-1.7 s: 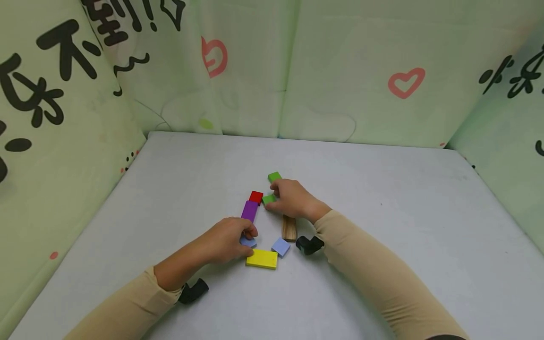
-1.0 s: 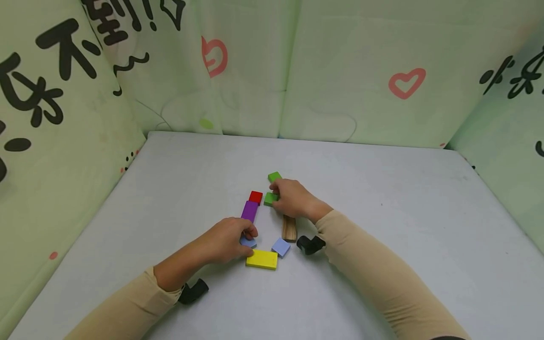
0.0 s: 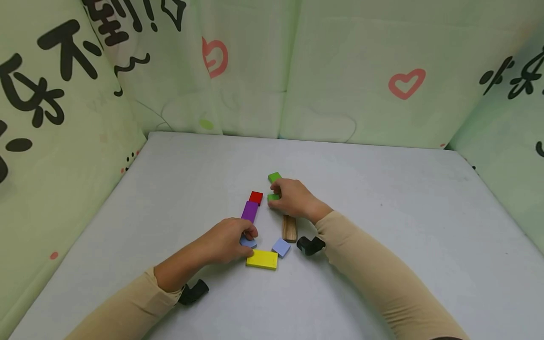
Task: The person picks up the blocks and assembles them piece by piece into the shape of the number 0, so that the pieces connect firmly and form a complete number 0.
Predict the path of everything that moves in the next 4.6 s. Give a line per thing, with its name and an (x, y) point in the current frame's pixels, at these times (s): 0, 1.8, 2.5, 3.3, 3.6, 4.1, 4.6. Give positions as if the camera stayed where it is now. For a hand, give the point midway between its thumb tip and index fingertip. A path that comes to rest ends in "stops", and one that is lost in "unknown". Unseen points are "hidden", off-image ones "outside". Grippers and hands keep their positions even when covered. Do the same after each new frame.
small green square block: (274, 199) (286, 203) stops
right hand: (278, 196) (291, 200) stops

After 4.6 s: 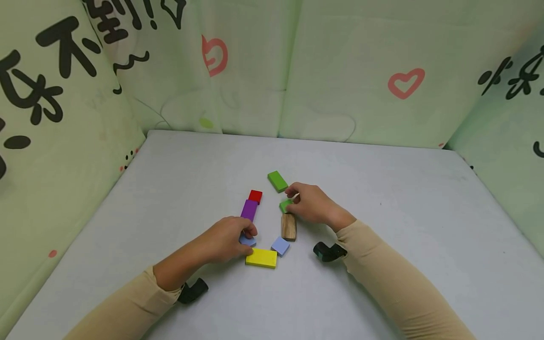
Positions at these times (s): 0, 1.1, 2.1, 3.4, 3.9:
right hand: (293, 200) (292, 206) (291, 223) (292, 228) (292, 228)

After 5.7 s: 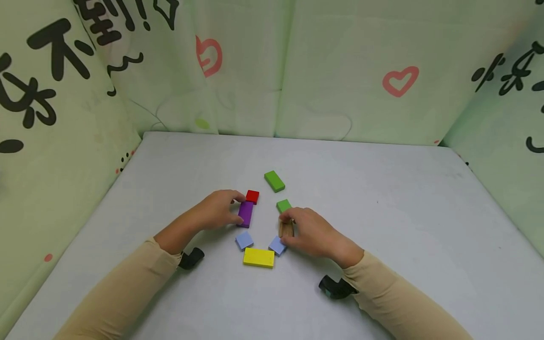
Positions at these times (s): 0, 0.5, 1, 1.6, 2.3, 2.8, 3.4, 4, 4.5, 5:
left hand: (252, 210) (251, 211) (253, 215) (253, 217) (253, 217) (253, 217) (254, 216) (259, 194) (260, 191) (264, 193)

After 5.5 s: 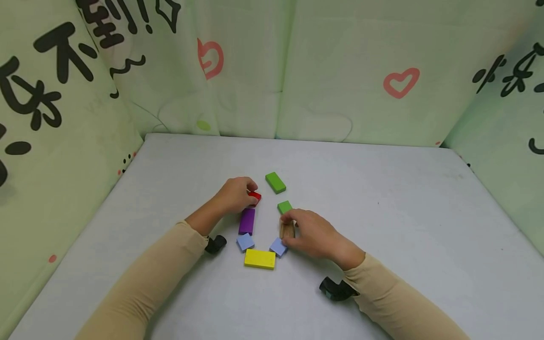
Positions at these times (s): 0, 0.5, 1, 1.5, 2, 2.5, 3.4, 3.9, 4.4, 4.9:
left hand: (265, 195) (264, 196) (263, 197) (264, 196) (264, 196) (264, 197) (264, 198) (264, 197) (265, 191) (279, 176)

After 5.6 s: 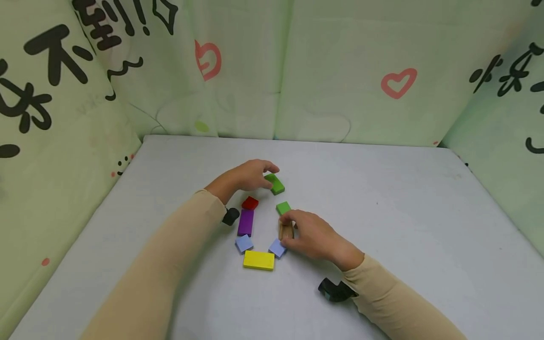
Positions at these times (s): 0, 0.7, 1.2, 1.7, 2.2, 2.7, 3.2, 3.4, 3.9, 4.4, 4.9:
long green rectangular block: (275, 184) (275, 184) (275, 184) (273, 188) (273, 189) (272, 187) (272, 188) (272, 189) (272, 192) stops
left hand: (283, 178) (283, 183) (281, 184) (279, 185) (280, 188) (280, 186) (279, 187) (279, 188) (279, 191) stops

